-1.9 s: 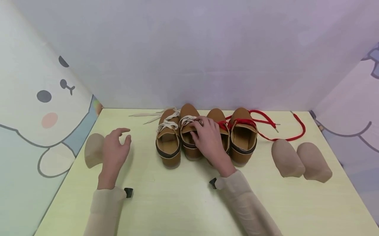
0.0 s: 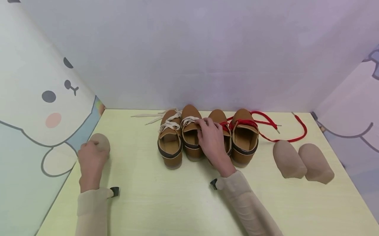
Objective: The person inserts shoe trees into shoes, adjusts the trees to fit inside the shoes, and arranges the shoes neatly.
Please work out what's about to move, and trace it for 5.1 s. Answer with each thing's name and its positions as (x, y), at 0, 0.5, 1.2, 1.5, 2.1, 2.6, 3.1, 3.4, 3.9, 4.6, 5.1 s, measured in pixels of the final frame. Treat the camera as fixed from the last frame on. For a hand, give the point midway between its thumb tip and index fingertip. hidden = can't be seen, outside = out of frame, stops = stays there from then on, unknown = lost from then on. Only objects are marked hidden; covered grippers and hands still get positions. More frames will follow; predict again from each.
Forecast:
beige shoe tree: (99, 147) (103, 142) (117, 134) (127, 135) (141, 138) (160, 140) (168, 141) (173, 141) (184, 145) (190, 145) (194, 143)
left hand: (96, 149) (96, 141) (111, 134) (122, 134) (138, 137) (158, 144) (166, 145) (169, 145) (179, 147) (184, 145) (189, 141)

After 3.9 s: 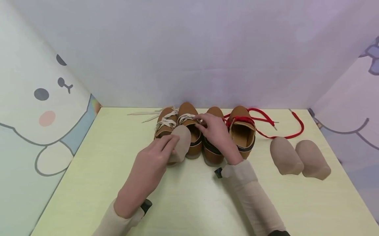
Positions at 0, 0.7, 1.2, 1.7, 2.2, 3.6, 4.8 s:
beige shoe tree: (179, 143) (185, 143) (189, 141) (192, 139) (192, 138) (190, 136) (190, 133)
left hand: (174, 145) (180, 143) (185, 139) (192, 134) (193, 133) (183, 130) (183, 130)

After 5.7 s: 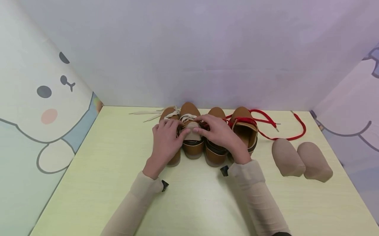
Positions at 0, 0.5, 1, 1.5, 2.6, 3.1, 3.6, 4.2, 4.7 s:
left hand: (186, 129) (185, 132) (186, 139) (185, 146) (184, 146) (184, 146) (183, 146) (182, 146) (183, 133)

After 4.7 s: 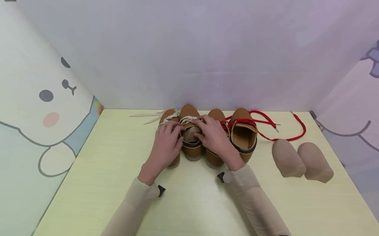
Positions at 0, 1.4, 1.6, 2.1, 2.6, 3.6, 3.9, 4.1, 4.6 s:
left hand: (183, 135) (184, 129) stops

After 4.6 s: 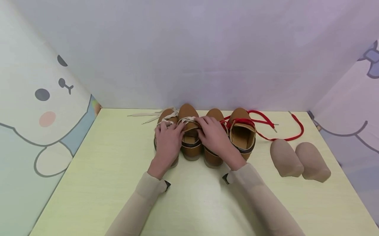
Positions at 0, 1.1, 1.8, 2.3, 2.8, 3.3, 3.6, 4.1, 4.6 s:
left hand: (184, 129) (184, 130) (189, 131) (199, 134) (206, 137) (209, 134) (212, 132) (212, 134) (214, 135)
right hand: (197, 125) (209, 134) (214, 138) (220, 138) (226, 139) (236, 141) (244, 142) (257, 148) (272, 153)

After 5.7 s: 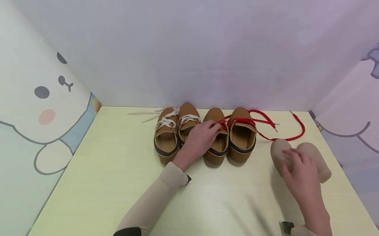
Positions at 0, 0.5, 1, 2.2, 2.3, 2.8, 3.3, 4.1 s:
beige shoe tree: (285, 157) (286, 158) (285, 158) (283, 157) (284, 157) (285, 157) (284, 156) (276, 155)
right hand: (288, 159) (284, 162) (280, 163) (283, 164) (283, 163) (284, 164) (284, 164) (277, 163)

